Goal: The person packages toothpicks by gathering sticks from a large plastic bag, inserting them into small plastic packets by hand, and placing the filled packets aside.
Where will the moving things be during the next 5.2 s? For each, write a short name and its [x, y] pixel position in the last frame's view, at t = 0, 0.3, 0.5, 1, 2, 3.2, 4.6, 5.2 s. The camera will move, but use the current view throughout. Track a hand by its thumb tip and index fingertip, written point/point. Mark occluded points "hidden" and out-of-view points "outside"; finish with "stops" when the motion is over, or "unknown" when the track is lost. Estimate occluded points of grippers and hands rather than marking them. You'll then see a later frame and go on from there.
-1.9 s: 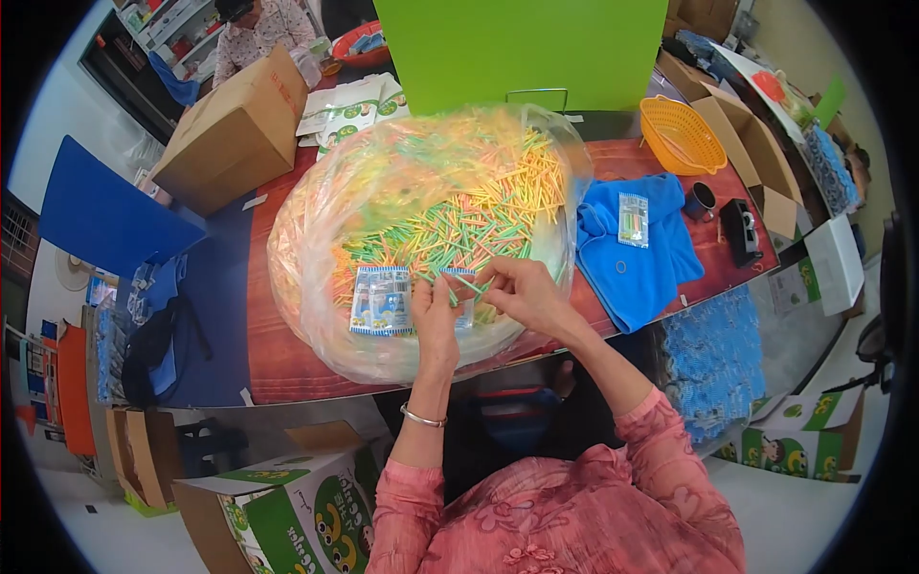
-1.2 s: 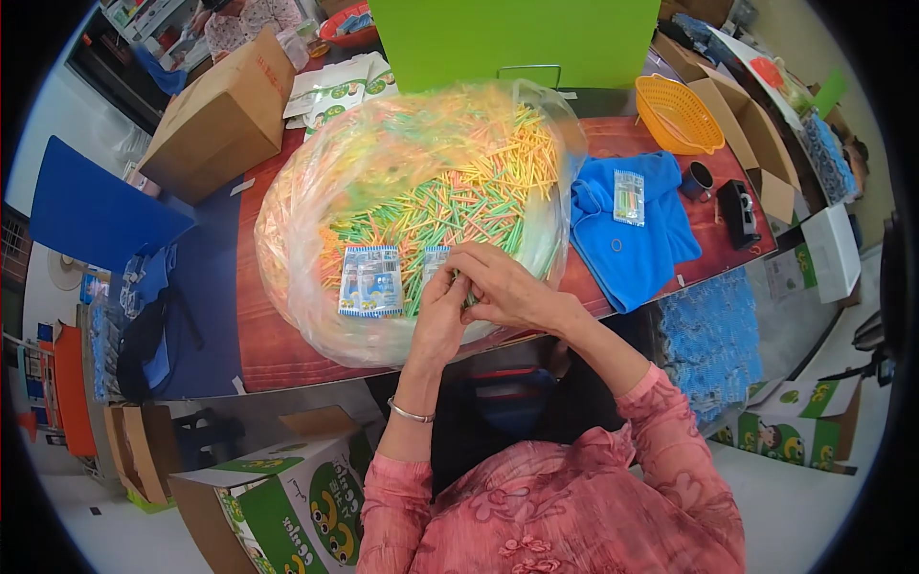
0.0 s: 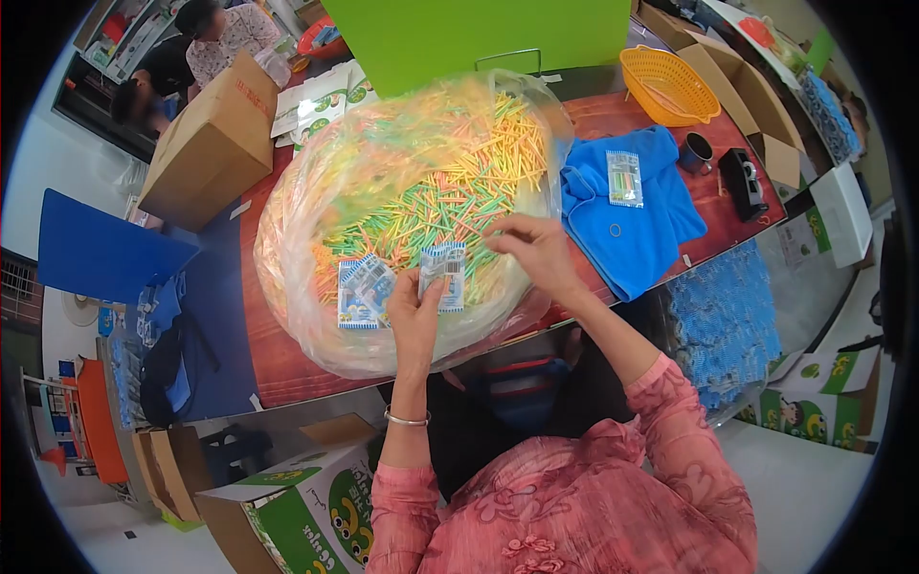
small blue-edged plastic packet: [442, 276] [456, 279] [452, 285] [454, 296] [470, 291] [450, 278] [632, 180] [633, 187]
small blue-edged plastic packet: [372, 284] [372, 284] [372, 284] [372, 284] [372, 284] [372, 284] [382, 284] [390, 273]
bunch of colored toothpicks: [488, 234] [473, 224] [455, 263] [467, 265] [473, 292] hidden hidden hidden
left hand: [442, 282]/[436, 272] [453, 284]/[447, 273] [452, 285]/[447, 276] [445, 291]/[451, 285] [450, 280]/[460, 270] [426, 274]/[429, 265] [382, 284]/[353, 276] [392, 281]/[383, 278]
right hand: [492, 244]/[486, 234] [485, 227]/[481, 217] [477, 267]/[467, 260] [488, 253]/[479, 239] [468, 252]/[461, 242] [460, 282]/[446, 237] [640, 163]/[638, 161] [493, 247]/[487, 246]

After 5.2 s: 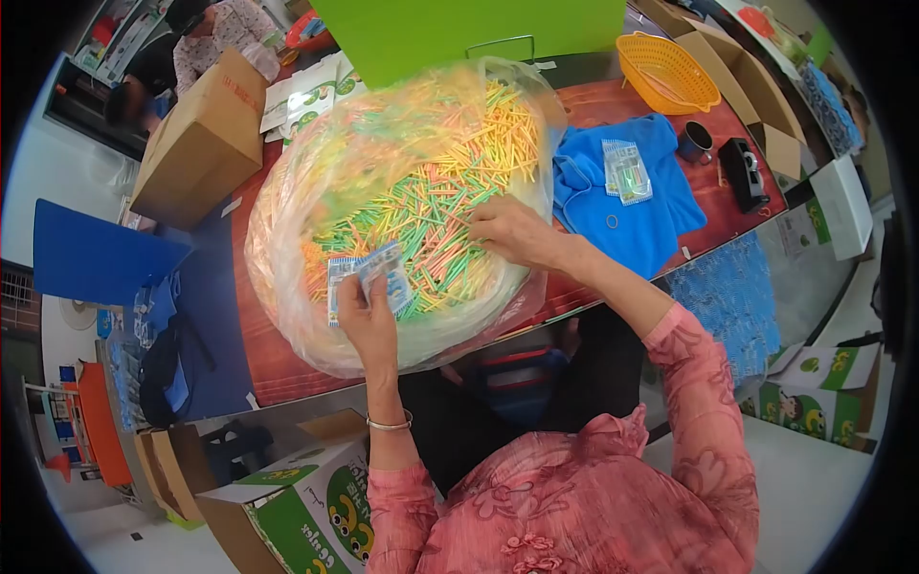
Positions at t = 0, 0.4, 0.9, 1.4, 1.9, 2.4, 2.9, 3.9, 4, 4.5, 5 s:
small blue-edged plastic packet: [381, 268] [401, 279] [416, 251] [422, 209] stops
bunch of colored toothpicks: hidden hidden [464, 205] [450, 239] [418, 265] [429, 268] [422, 270] [417, 258] [423, 264] [454, 266] [459, 263]
left hand: [382, 278]/[372, 276] [395, 284]/[384, 273] [405, 277]/[379, 257] [456, 235]/[471, 233] [410, 242]/[410, 244] [425, 245]/[430, 222] [425, 250]/[427, 229] [426, 243]/[432, 235] [435, 245]/[429, 231] [465, 262]/[445, 234] [451, 259]/[467, 254]
right hand: [485, 241]/[479, 240] [444, 269]/[436, 264] [465, 224]/[480, 222] [461, 247]/[460, 233] [458, 234]/[458, 213] [451, 296]/[409, 243] [441, 299]/[415, 254] [447, 286]/[415, 220] [449, 305]/[413, 236] [451, 258]/[447, 256] [453, 252]/[452, 250]

